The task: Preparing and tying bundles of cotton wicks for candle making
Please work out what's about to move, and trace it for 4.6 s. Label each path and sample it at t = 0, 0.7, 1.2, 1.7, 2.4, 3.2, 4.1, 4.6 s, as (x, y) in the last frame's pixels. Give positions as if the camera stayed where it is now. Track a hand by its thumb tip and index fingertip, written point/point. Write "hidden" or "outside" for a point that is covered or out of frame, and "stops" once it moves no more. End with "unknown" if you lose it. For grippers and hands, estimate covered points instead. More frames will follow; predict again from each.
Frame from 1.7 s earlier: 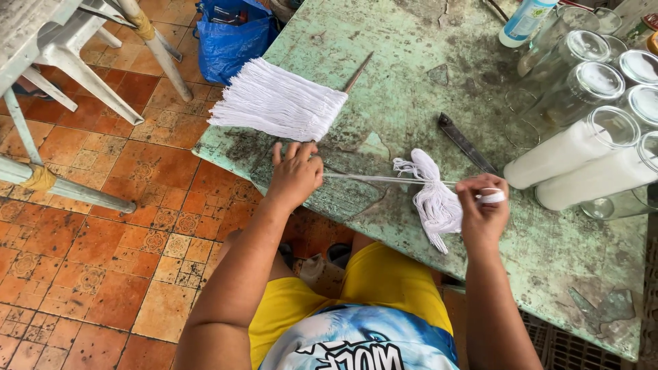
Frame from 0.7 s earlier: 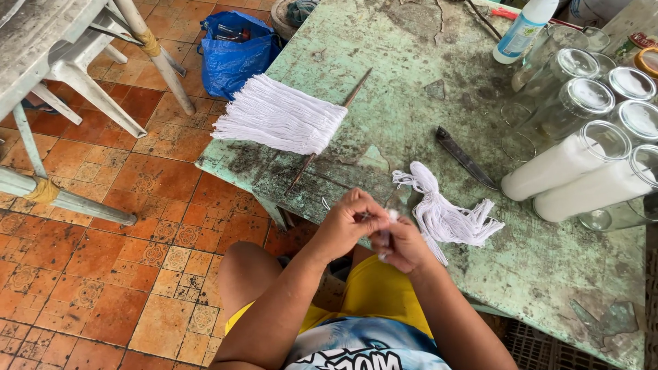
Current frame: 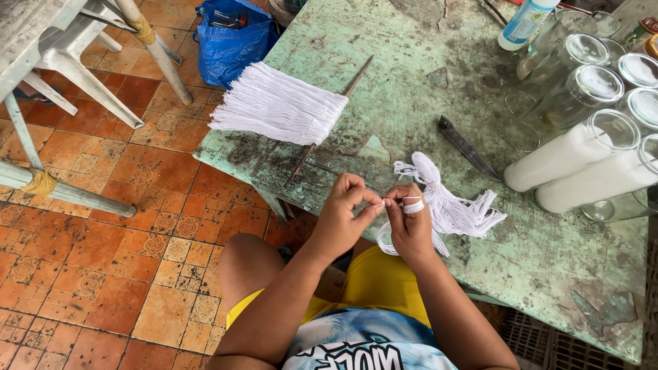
bunch of knotted white wick loops: (403, 218) (402, 214) (431, 213) (520, 195) (454, 191) (394, 204) (435, 201) (455, 205)
loose bundle of white cotton wicks: (448, 206) (448, 206) (448, 206) (448, 206) (467, 198) (449, 206) stops
single white wick strand: (385, 202) (396, 198) (416, 213) hidden hidden hidden hidden hidden
single white wick strand: hidden hidden hidden (417, 175) (368, 136) (338, 181) (393, 199) (378, 196)
left hand: (378, 206)/(377, 203) (381, 201)/(380, 196) (408, 218)/(405, 216) (414, 177)/(415, 173) (289, 68)/(287, 72) (378, 174)/(375, 175) (377, 199)/(381, 205) (320, 183)/(320, 180)
right hand: (387, 199)/(385, 201) (416, 190)/(409, 199) (426, 211)/(419, 205) (488, 173)/(544, 156) (428, 195)/(455, 159) (371, 199)/(370, 197) (414, 194)/(412, 194) (450, 192)/(447, 195)

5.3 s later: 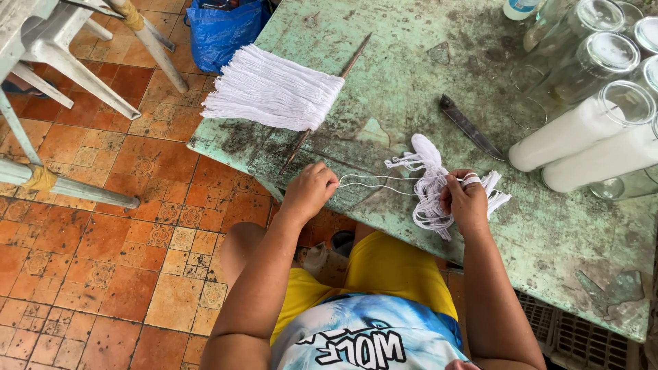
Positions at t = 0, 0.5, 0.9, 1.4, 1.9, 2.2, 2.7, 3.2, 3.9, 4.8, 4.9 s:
bunch of knotted white wick loops: (454, 191) (466, 203) (458, 185) (411, 199) (375, 230) (393, 205) (403, 202) (406, 202) (383, 218) (383, 208) (381, 210)
single white wick strand: (378, 182) (382, 178) (371, 192) (376, 192) (383, 210) (371, 188) (377, 199) (380, 194) (374, 210) (362, 206) (363, 206)
left hand: (334, 190)/(332, 187) (326, 182)/(324, 179) (321, 172)/(321, 170) (375, 194)/(380, 188) (380, 213)/(382, 206) (365, 188)/(364, 186) (371, 202)/(369, 200) (370, 198)/(370, 194) (380, 202)/(375, 198) (354, 186)/(348, 200) (356, 188)/(349, 204)
right hand: (450, 176)/(448, 178) (483, 177)/(473, 178) (427, 185)/(427, 183) (380, 192)/(378, 190) (373, 205)/(369, 209) (372, 196)/(373, 194) (377, 194)/(375, 196) (391, 191)/(389, 195) (357, 240)/(357, 231) (351, 218)/(353, 207) (348, 220)/(351, 210)

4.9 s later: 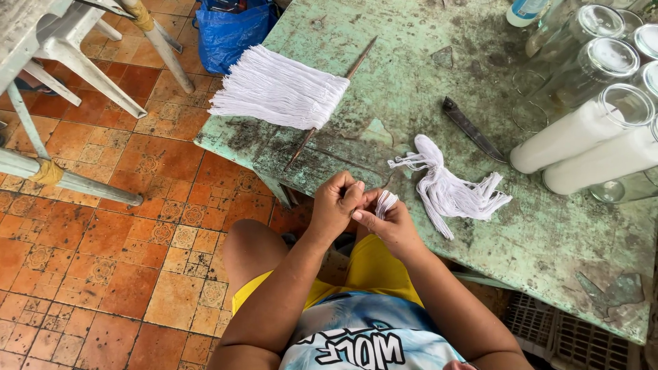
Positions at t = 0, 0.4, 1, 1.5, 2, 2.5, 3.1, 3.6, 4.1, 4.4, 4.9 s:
bunch of knotted white wick loops: (386, 203) (391, 204) (388, 216) (452, 201) (445, 196) (429, 186) (416, 182) (416, 186) (425, 210) stops
loose bundle of white cotton wicks: (450, 189) (450, 189) (450, 189) (450, 178) (449, 171) (446, 178) stops
single white wick strand: hidden hidden hidden (405, 158) (367, 130) (355, 147) (364, 164) (382, 180) (381, 171) stops
left hand: (361, 182)/(355, 197) (374, 185)/(358, 206) (359, 203)/(345, 208) (397, 169)/(393, 163) (324, 106)/(329, 114) (357, 135)/(361, 140) (369, 162)/(372, 158) (388, 187)/(390, 182) (336, 167)/(338, 172) (321, 154)/(323, 152) (339, 170)/(336, 170)
right hand: (353, 213)/(356, 203) (366, 207)/(369, 207) (362, 223)/(371, 216) (445, 173)/(458, 158) (431, 176)/(444, 157) (405, 170)/(406, 164) (392, 176)/(395, 177) (390, 186)/(393, 189) (456, 172)/(454, 174) (463, 177)/(459, 177) (462, 177)/(457, 176)

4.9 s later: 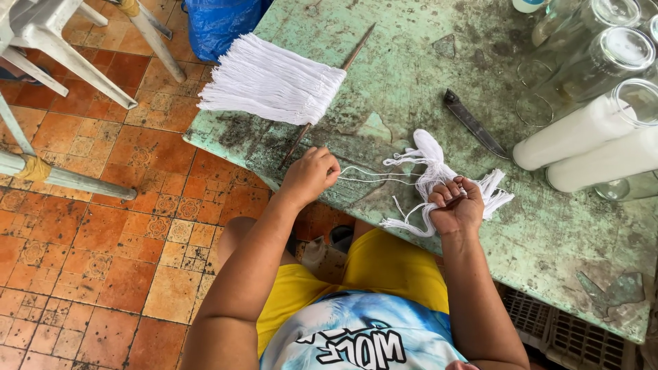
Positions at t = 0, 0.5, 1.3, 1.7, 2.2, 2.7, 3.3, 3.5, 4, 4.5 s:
bunch of knotted white wick loops: (424, 218) (443, 213) (405, 202) (410, 201) (379, 216) (405, 208) (399, 214) (394, 218) (467, 211) (467, 178)
loose bundle of white cotton wicks: (440, 176) (440, 176) (440, 176) (440, 176) (440, 176) (440, 176) (440, 176) (440, 176) (440, 176) (447, 189)
single white wick strand: (376, 176) (385, 170) (371, 193) (372, 198) (376, 199) (376, 206) (382, 204) (387, 205) (406, 207) hidden
left hand: (336, 173)/(332, 173) (326, 172)/(322, 172) (371, 194)/(380, 179) (369, 200)/(370, 195) (367, 206)/(367, 201) (370, 215)/(368, 213) (369, 205)/(369, 201) (371, 205)/(371, 199) (382, 209)/(381, 209) (396, 170)/(395, 162)
right hand: (463, 180)/(458, 179) (489, 174)/(483, 169) (366, 198)/(366, 196) (377, 198)/(376, 196) (368, 203)/(367, 202) (378, 203)/(376, 205) (395, 196)/(389, 204) (408, 195)/(401, 210) (521, 177)/(520, 141) (443, 167)/(481, 148)

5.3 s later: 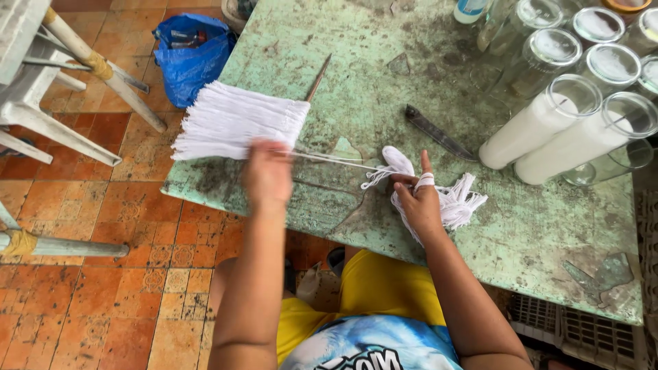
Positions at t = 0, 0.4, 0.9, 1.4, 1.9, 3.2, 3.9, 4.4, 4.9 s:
bunch of knotted white wick loops: (424, 183) (406, 188) (395, 197) (384, 197) (413, 198) (405, 208) (403, 211) (404, 211) (442, 195)
single white wick strand: (334, 159) (324, 165) (324, 199) (340, 209) (352, 188) (348, 194) (357, 204) (366, 206) (356, 181)
left hand: (261, 143)/(263, 150) (276, 161)/(277, 167) (258, 178)/(256, 179) (355, 210)/(358, 200) (318, 192)/(314, 182) (295, 192)/(294, 190) (329, 203)/(326, 201) (325, 194)/(320, 193) (287, 195)/(283, 195)
right hand: (398, 186)/(427, 153) (372, 188)/(378, 167) (374, 190)/(374, 189) (362, 201)/(358, 198) (398, 191)/(398, 189) (425, 175)/(420, 177) (426, 175)/(420, 177) (430, 173)/(425, 175) (443, 167)/(445, 168)

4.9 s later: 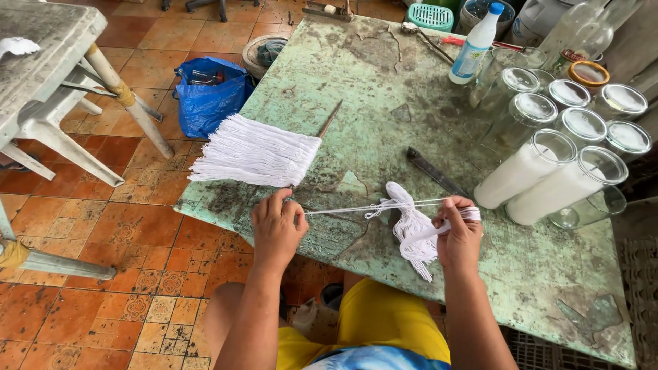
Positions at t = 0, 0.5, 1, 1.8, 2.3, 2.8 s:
bunch of knotted white wick loops: (444, 226) (394, 240) (385, 244) (395, 243) (404, 244) (402, 241)
single white wick strand: (365, 209) (356, 231) (370, 241) (365, 238) (367, 233) (385, 236)
left hand: (299, 218)/(295, 218) (372, 233)/(381, 221) (368, 245)/(367, 242) (360, 241)/(360, 237) (365, 238)/(364, 236) (372, 239)/(373, 235)
right hand: (445, 201)/(446, 202) (364, 236)/(363, 236) (369, 239)/(364, 239) (371, 235)/(371, 236) (372, 237)/(372, 233) (401, 232)/(398, 237)

